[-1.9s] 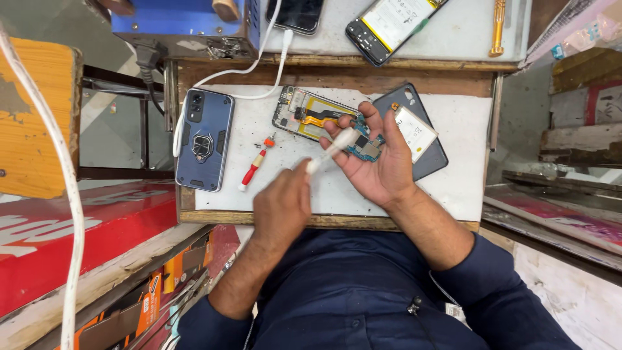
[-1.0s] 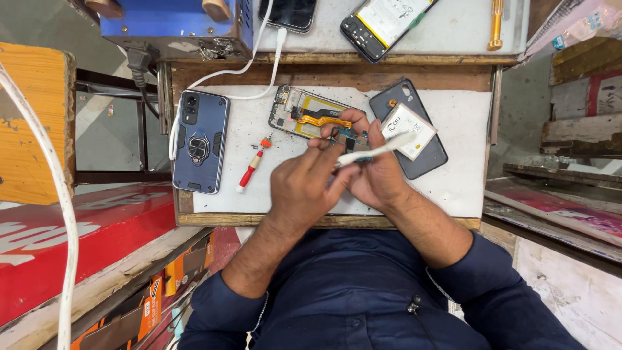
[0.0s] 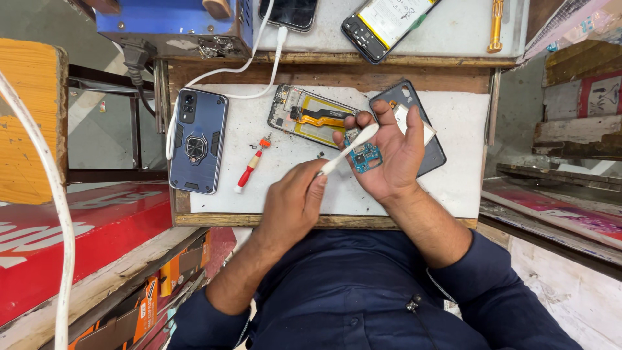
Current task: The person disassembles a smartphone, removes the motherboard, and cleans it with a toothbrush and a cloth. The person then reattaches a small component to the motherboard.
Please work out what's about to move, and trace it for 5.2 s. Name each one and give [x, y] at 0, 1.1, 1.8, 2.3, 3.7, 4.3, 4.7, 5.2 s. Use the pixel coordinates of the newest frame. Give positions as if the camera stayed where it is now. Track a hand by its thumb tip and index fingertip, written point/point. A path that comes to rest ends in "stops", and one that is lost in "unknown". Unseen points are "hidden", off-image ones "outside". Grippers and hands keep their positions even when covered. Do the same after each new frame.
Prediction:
white toothbrush: [335, 161] [331, 178] [334, 179] [333, 179] [325, 180] [323, 169] [323, 168] [315, 159]
left hand: [323, 174]/[323, 162] [310, 185]/[309, 168] [314, 185]/[313, 166] [311, 184]/[310, 166] [306, 186]/[304, 173] [310, 182]/[306, 172] [317, 185]/[310, 178] [313, 181]/[306, 173]
right hand: [415, 107]/[379, 111] [404, 105]/[363, 111] [400, 105]/[357, 114] [400, 104]/[358, 113] [405, 102]/[364, 106] [402, 102]/[360, 109] stops

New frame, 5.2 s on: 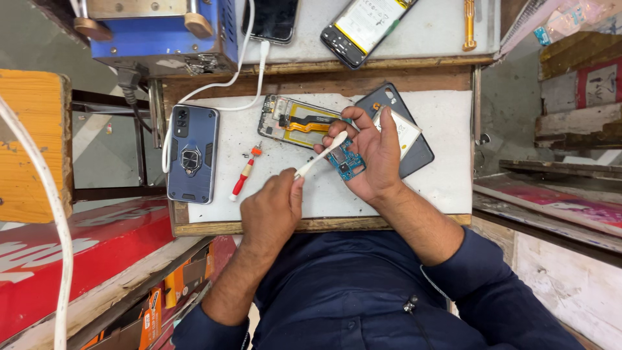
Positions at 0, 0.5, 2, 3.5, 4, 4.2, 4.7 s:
white toothbrush: [310, 165] [313, 170] [305, 179] [315, 171] [312, 171] stops
left hand: [309, 186]/[302, 180] [311, 192]/[304, 185] [301, 198]/[296, 187] [313, 193]/[307, 185] stops

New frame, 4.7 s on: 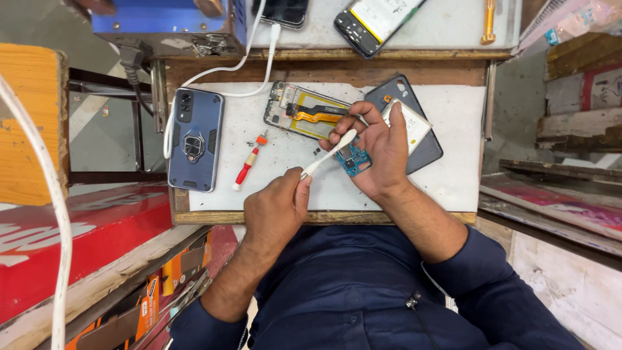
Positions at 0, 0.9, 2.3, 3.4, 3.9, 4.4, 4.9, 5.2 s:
white toothbrush: [317, 163] [310, 166] [439, 22] stops
blue phone motherboard: [353, 157] [360, 146] [493, 57] [321, 154] [346, 142] [361, 132] stops
left hand: [315, 185]/[308, 178] [304, 186]/[298, 177] [301, 184]/[291, 161] [315, 166]/[301, 161] [299, 157]/[294, 141] [323, 160]/[315, 143] [320, 158]/[316, 151] [321, 159]/[319, 147]
right hand: [401, 102]/[356, 114] [407, 95]/[366, 103] [531, 9]/outside [332, 168]/[322, 127] [365, 133]/[357, 127] [368, 132]/[363, 105] [364, 131]/[360, 118] [366, 129]/[359, 124]

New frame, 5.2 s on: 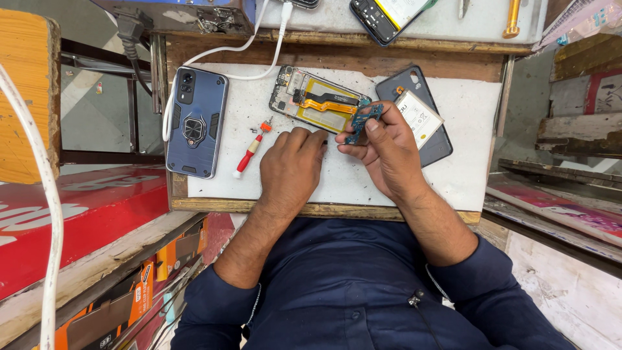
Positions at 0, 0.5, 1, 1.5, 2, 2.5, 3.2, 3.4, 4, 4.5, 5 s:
blue phone motherboard: [363, 122] [356, 127] [344, 133] [338, 135] [340, 138] [342, 138] stops
tiny black phone component: hidden hidden [318, 136] [328, 147] [329, 148] [331, 148] [329, 148] [329, 149] [330, 148] hidden hidden
left hand: [324, 150]/[322, 137] [312, 144]/[312, 134] [314, 140]/[313, 131] [325, 150]/[322, 141] [326, 150]/[324, 142] stops
right hand: [372, 121]/[365, 115] [361, 127]/[360, 110] [345, 138]/[352, 107] [337, 146]/[341, 115] [335, 148]/[340, 121] stops

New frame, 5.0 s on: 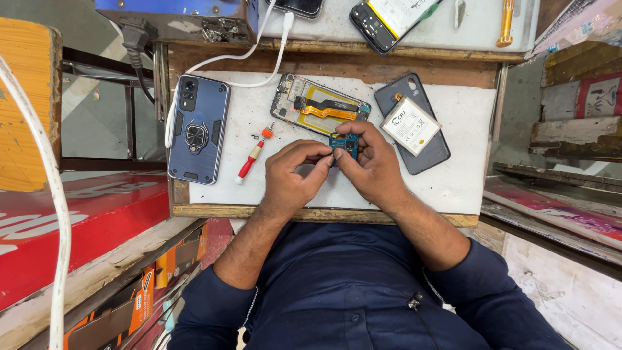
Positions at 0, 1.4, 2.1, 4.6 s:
blue phone motherboard: [344, 146] [346, 145] [346, 147] [328, 147]
left hand: [328, 159]/[327, 148] [329, 157]/[328, 148] [329, 160]/[327, 148] outside
right hand: [338, 153]/[340, 130] [339, 155]/[342, 131] [340, 159]/[344, 139] [322, 155]/[324, 134]

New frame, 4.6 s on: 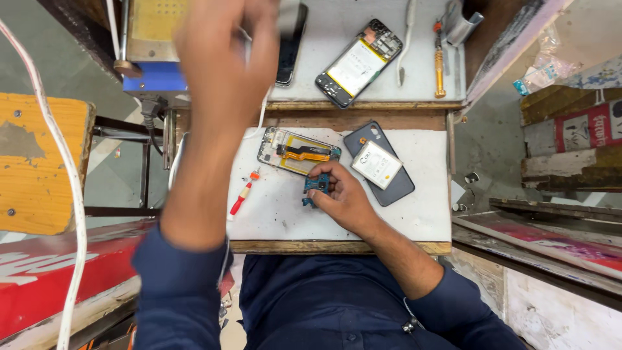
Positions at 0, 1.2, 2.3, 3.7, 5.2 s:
blue phone motherboard: [316, 188] [326, 201] [324, 191] stops
small white cloth: [288, 17] [301, 206] stops
left hand: [251, 61]/[250, 69] [298, 214]/[299, 202] [308, 204]/[306, 193] stops
right hand: [310, 195]/[312, 176] [325, 207]/[325, 185] [318, 201]/[319, 179] stops

